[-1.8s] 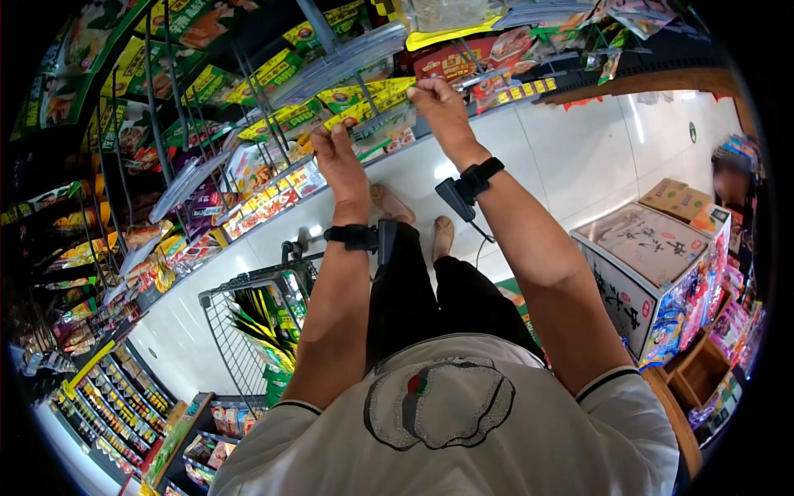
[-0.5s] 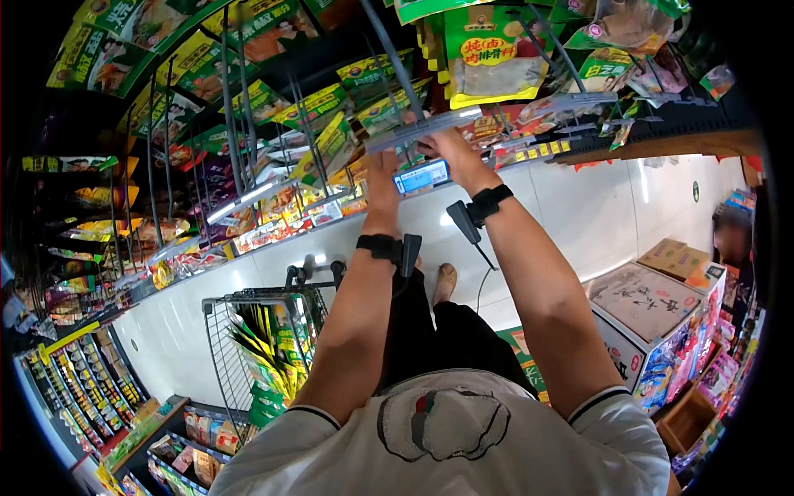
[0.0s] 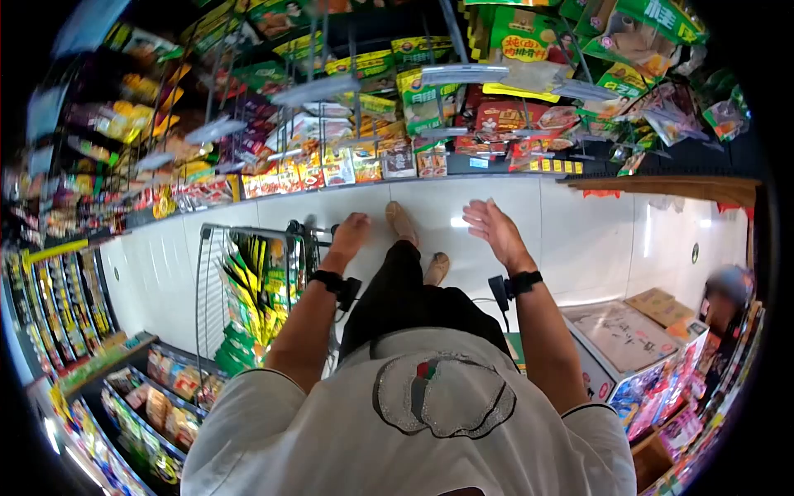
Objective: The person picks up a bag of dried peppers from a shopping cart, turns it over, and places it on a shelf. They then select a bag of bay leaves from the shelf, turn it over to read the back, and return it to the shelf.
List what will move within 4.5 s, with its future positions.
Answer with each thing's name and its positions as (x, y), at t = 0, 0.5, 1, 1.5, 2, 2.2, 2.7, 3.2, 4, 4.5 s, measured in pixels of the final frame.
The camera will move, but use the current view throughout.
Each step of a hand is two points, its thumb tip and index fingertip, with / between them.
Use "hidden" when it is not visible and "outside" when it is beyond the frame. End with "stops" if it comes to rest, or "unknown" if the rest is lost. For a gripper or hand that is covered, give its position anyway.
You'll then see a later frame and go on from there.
green and yellow bay leaf bag: hidden hidden (244, 316) (244, 316) (244, 316) (245, 317) (243, 314) (193, 335) (328, 297) (387, 259)
left hand: (368, 220)/(365, 217) (324, 308)/(325, 308) (276, 345)/(279, 342) (261, 335)/(265, 331) (257, 325)/(262, 323) (260, 322)/(263, 322) (246, 325)/(252, 321) (190, 366)/(191, 356) (254, 286)/(267, 275) (328, 270)/(346, 252)
right hand: (492, 200)/(471, 204) (466, 251)/(457, 254) (395, 265)/(395, 267) (334, 298)/(338, 298) (331, 305)/(336, 305) (332, 306)/(337, 306) (332, 312)/(337, 310) (299, 314)/(304, 308) (352, 313)/(355, 306) (420, 273)/(414, 256)

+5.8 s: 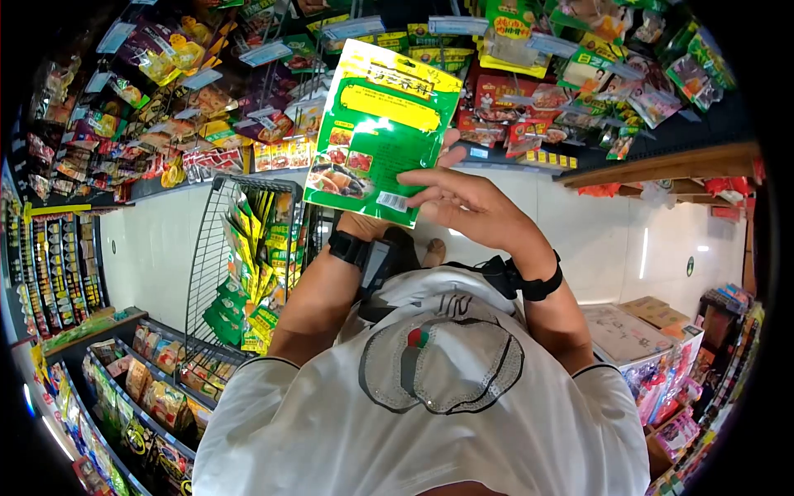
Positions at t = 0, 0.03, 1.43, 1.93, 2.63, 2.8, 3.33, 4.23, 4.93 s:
green and yellow bay leaf bag: (381, 131) (380, 129) (355, 141) (365, 142) (354, 142) (353, 140) (350, 144) (377, 152) (438, 166)
left hand: (390, 128)/(436, 123) (388, 125)/(435, 121) (351, 136)/(409, 123) (361, 136)/(420, 128) (361, 134)/(411, 118) (359, 131)/(405, 115) (361, 136)/(404, 116) (397, 162)/(422, 146) (419, 150)/(427, 152)
right hand: (426, 209)/(408, 181) (426, 207)/(408, 178) (431, 232)/(411, 201) (432, 234)/(411, 203) (432, 229)/(413, 206) (434, 230)/(415, 205) (438, 229)/(418, 209) (453, 173)/(435, 165) (471, 148)/(455, 154)

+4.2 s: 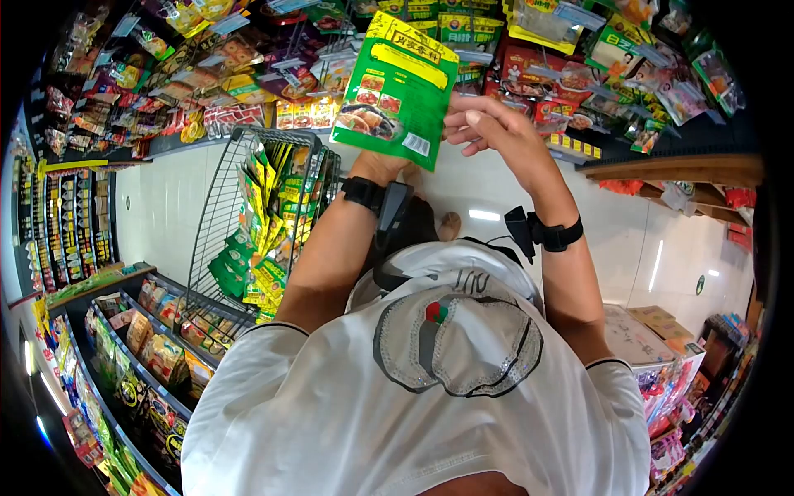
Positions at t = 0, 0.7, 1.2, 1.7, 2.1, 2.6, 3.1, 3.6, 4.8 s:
green and yellow bay leaf bag: (397, 91) (459, 121) (377, 40) (351, 57) (436, 101) (462, 114) (467, 78) (466, 77) (468, 41)
left hand: (417, 100)/(443, 91) (441, 103)/(449, 108) (399, 48)/(432, 38) (374, 55)/(411, 41) (409, 86)/(416, 86) (438, 100)/(434, 103) (442, 75)/(439, 77) (443, 69)/(442, 71) (433, 107)/(432, 108)
right hand: (473, 113)/(455, 107) (493, 103)/(478, 110) (403, 87)/(391, 59) (385, 105)/(367, 79) (471, 88)/(461, 87) (490, 114)/(487, 113) (496, 84)/(491, 82) (495, 80)/(491, 80) (510, 154)/(501, 153)

